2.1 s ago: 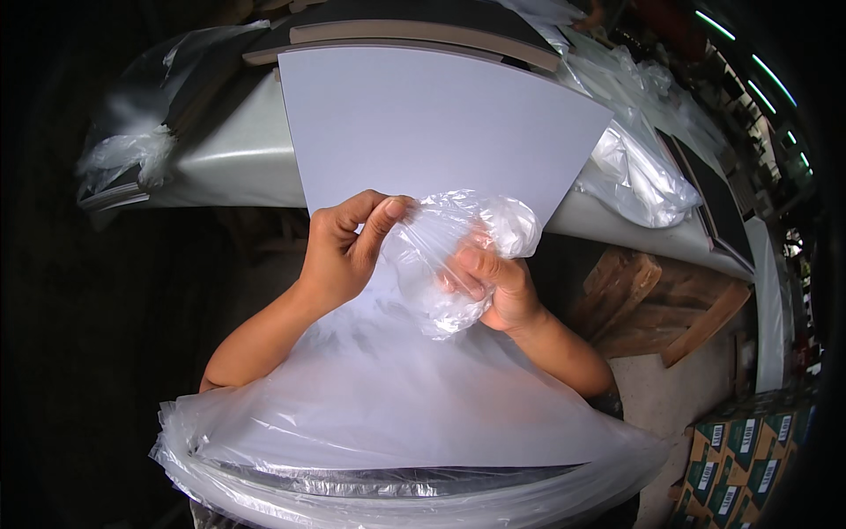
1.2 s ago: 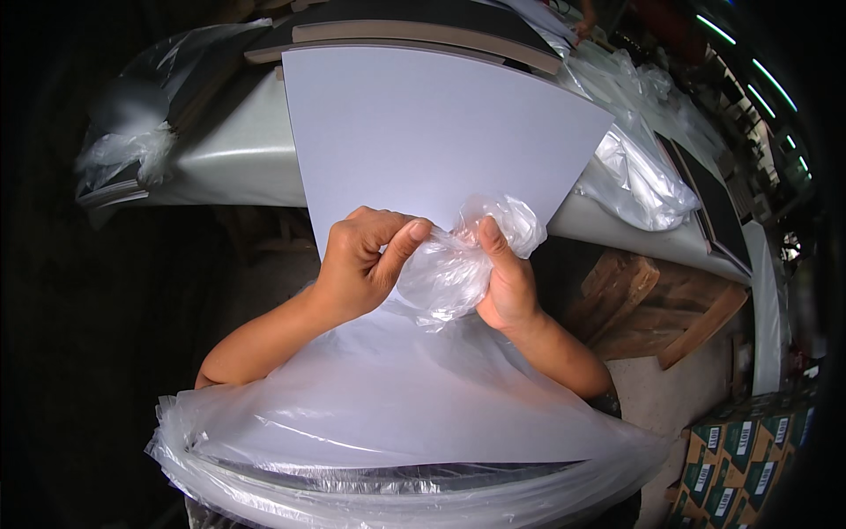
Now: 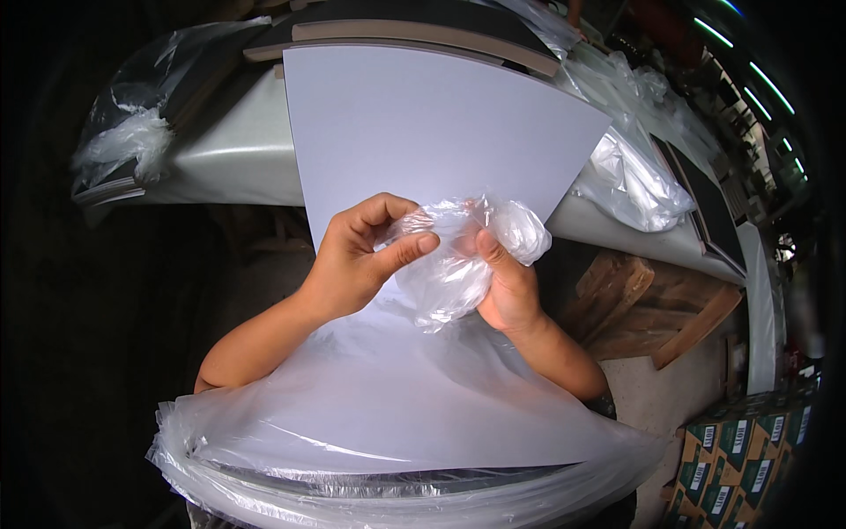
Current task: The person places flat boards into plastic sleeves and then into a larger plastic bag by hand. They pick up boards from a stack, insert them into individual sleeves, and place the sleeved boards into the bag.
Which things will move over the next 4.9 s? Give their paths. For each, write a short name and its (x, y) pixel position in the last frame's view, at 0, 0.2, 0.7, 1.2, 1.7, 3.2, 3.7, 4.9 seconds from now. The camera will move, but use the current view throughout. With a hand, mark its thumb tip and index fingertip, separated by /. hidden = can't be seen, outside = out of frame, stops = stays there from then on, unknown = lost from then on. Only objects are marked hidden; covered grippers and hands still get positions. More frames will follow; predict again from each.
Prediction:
bunch of clear plastic sleeves: (469, 254) (470, 255) (475, 268) (441, 232) (477, 245) (584, 213) (699, 282) hidden
black and white board: (432, 165) (432, 165) (432, 165) (432, 165) (432, 165) (432, 165) (463, 300) (408, 278)
left hand: (426, 234)/(425, 237) (419, 230)/(421, 238) (422, 225)/(422, 225) (308, 191)/(343, 213) (325, 271)/(338, 274) (291, 89)/(306, 43) (220, 340)/(218, 328) (294, 284)/(301, 282)
right hand: (482, 232)/(468, 212) (478, 237)/(467, 218) (503, 239)/(482, 244) (554, 242)/(546, 236) (595, 212)/(579, 197) (630, 150)/(634, 121) (660, 248)/(652, 230) (499, 300)/(495, 305)

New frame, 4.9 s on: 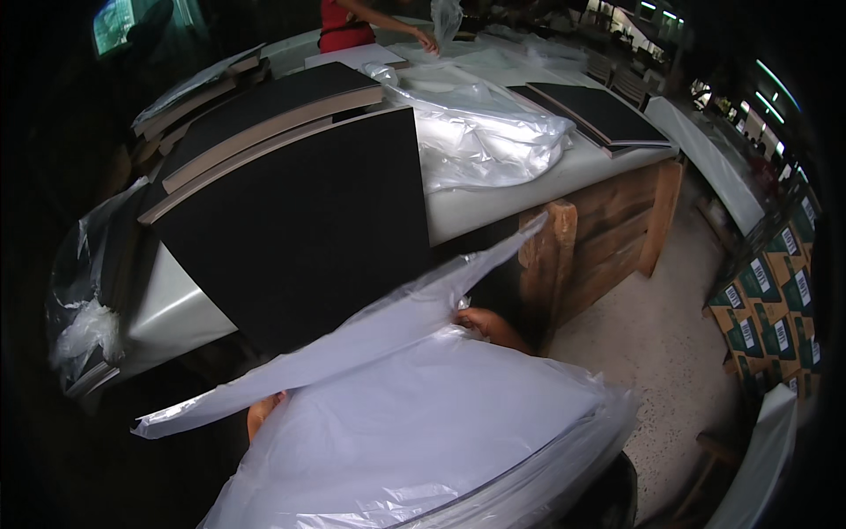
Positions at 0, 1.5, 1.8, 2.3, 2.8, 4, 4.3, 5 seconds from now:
bunch of clear plastic sleeves: hidden (341, 307) (344, 305) (347, 309) (375, 289) (356, 318) (338, 304) (541, 285)
black and white board: (364, 341) (385, 446) stops
black and white board: (317, 231) (317, 231) (317, 231) (317, 231) (317, 231) (317, 231) (317, 231) (337, 362)
left hand: (272, 393)/(277, 389) (300, 319)/(301, 318) (307, 321)/(311, 321) (309, 318)/(311, 322) (335, 365)/(350, 369) (224, 336)/(244, 328) (213, 417)/(224, 399) (216, 429)/(213, 419)
right hand: (454, 315)/(453, 321) (321, 307)/(313, 296) (325, 304)/(320, 294) (329, 302)/(326, 297) (381, 291)/(356, 276) (497, 267)/(467, 260) (451, 229)/(460, 198) (542, 288)/(536, 275)

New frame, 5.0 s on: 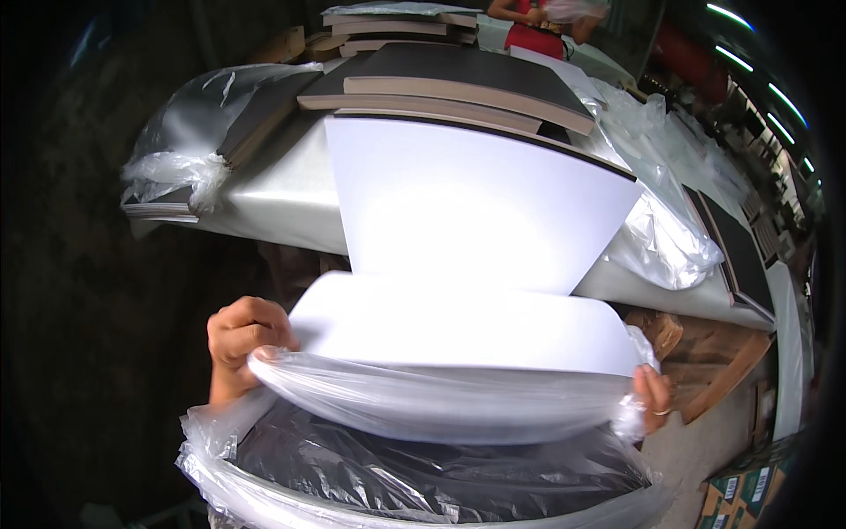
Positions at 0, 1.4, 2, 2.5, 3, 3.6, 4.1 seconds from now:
bunch of clear plastic sleeves: (637, 384) (486, 280) (481, 312) (479, 321) (480, 317) (467, 317) (476, 291)
black and white board: (449, 350) (429, 437) stops
left hand: (297, 351)/(296, 338) (467, 309)/(453, 285) (445, 296)/(443, 299) (444, 291)/(443, 293) (418, 331)/(413, 345) (270, 210)/(305, 202) (295, 333)/(331, 290)
right hand: (635, 385)/(639, 373) (503, 267)/(454, 215) (473, 297)/(469, 287) (479, 303)/(472, 301) (540, 312)/(538, 290) (587, 312)/(573, 308) (601, 272)/(610, 264)

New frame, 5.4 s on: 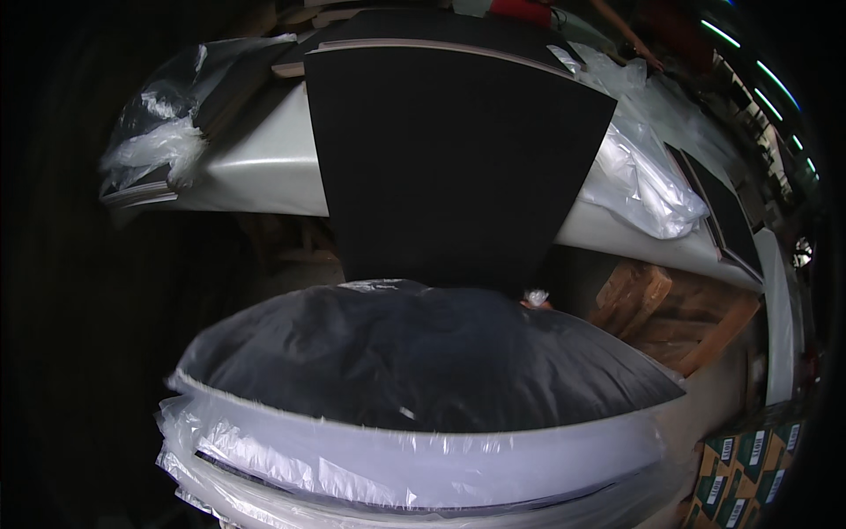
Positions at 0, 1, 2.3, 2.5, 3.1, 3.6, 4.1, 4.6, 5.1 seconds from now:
bunch of clear plastic sleeves: (535, 299) (477, 231) (476, 257) (479, 260) (466, 227) (473, 257) (490, 274) (537, 215) (651, 356)
black and white board: (423, 357) (431, 395) stops
black and white board: (443, 165) (443, 165) (443, 165) (443, 165) (443, 165) (443, 165) (443, 165) (443, 165) (447, 284)
left hand: (335, 289)/(339, 293) (432, 221)/(433, 230) (430, 243)/(423, 249) (382, 186)/(390, 230) (307, 197)/(337, 196) (338, 225)/(357, 235) (336, 247)/(351, 252) (304, 105)/(312, 66) (235, 219)/(240, 213)
right hand: (526, 297)/(525, 298) (465, 220)/(460, 203) (470, 241)/(460, 235) (491, 283)/(507, 283) (581, 245)/(573, 234) (601, 231)/(588, 218) (651, 248)/(625, 194) (641, 140)/(642, 116) (652, 314)/(656, 310)

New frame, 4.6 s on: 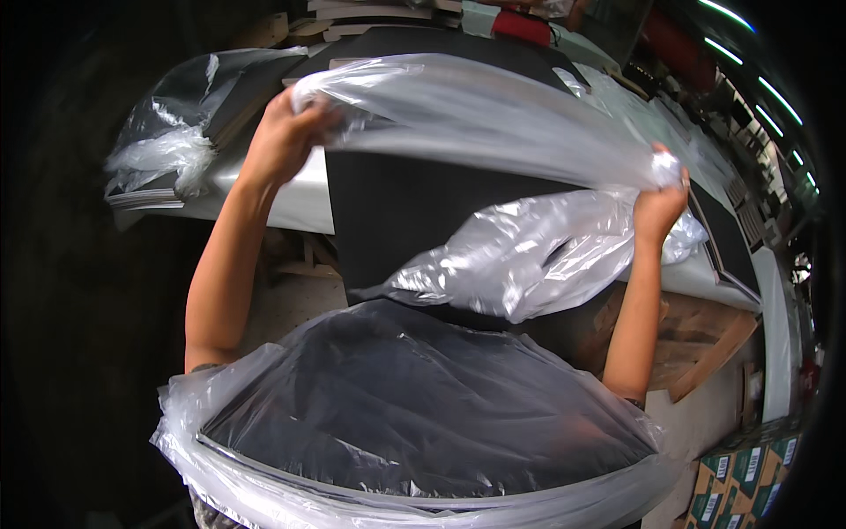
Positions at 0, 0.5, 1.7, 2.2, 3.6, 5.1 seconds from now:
bunch of clear plastic sleeves: (542, 245) (647, 384) (704, 291) (525, 203) (479, 281) (500, 279)
black and white board: (443, 192) (454, 314) (467, 221) (443, 419) stops
left hand: (318, 123)/(328, 84) (247, 236)/(252, 230) (257, 208)/(308, 176) (366, 325)/(433, 247) (433, 266)/(435, 275) (429, 269)/(428, 303)
right hand: (646, 171)/(648, 147) (649, 343)/(653, 340) (784, 287)/(784, 278) (552, 153)/(495, 112) (468, 266)/(468, 258) (502, 271)/(505, 262)

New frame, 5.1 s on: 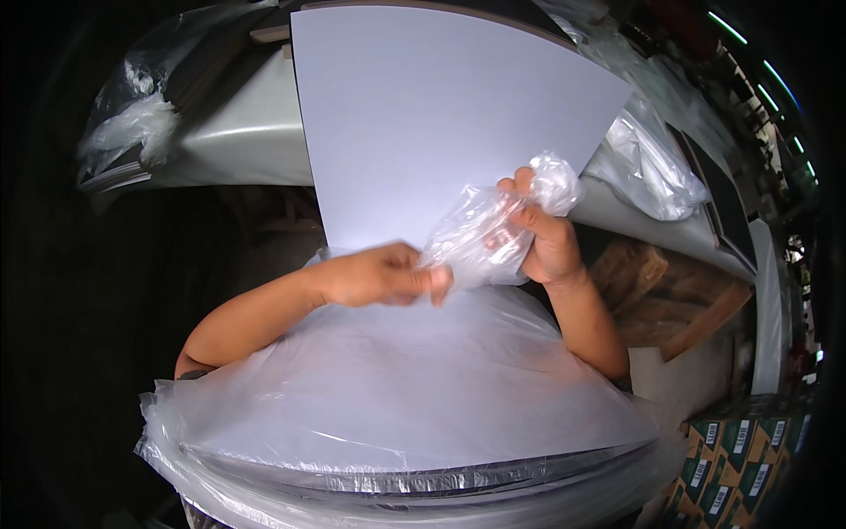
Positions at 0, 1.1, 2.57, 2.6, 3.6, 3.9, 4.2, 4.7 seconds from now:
bunch of clear plastic sleeves: (496, 227) (490, 228) (567, 287) (555, 284) (640, 165) (592, 152) (469, 205) (471, 228)
black and white board: (443, 132) (443, 132) (427, 226) (430, 211) (454, 241) (423, 402) stops
left hand: (412, 216)/(413, 256) (313, 260)/(329, 249) (292, 225)/(306, 219) (297, 230)/(311, 226) (168, 321)/(283, 264) (389, 318)/(446, 213) (461, 271)/(453, 250) (433, 225)/(434, 215)
right hand: (498, 219)/(501, 208) (617, 194)/(600, 181) (577, 265)/(572, 264) (562, 270)/(556, 271) (687, 89)/(655, 67) (609, 73)/(533, 38) (461, 233)/(435, 165) (466, 220)/(458, 202)

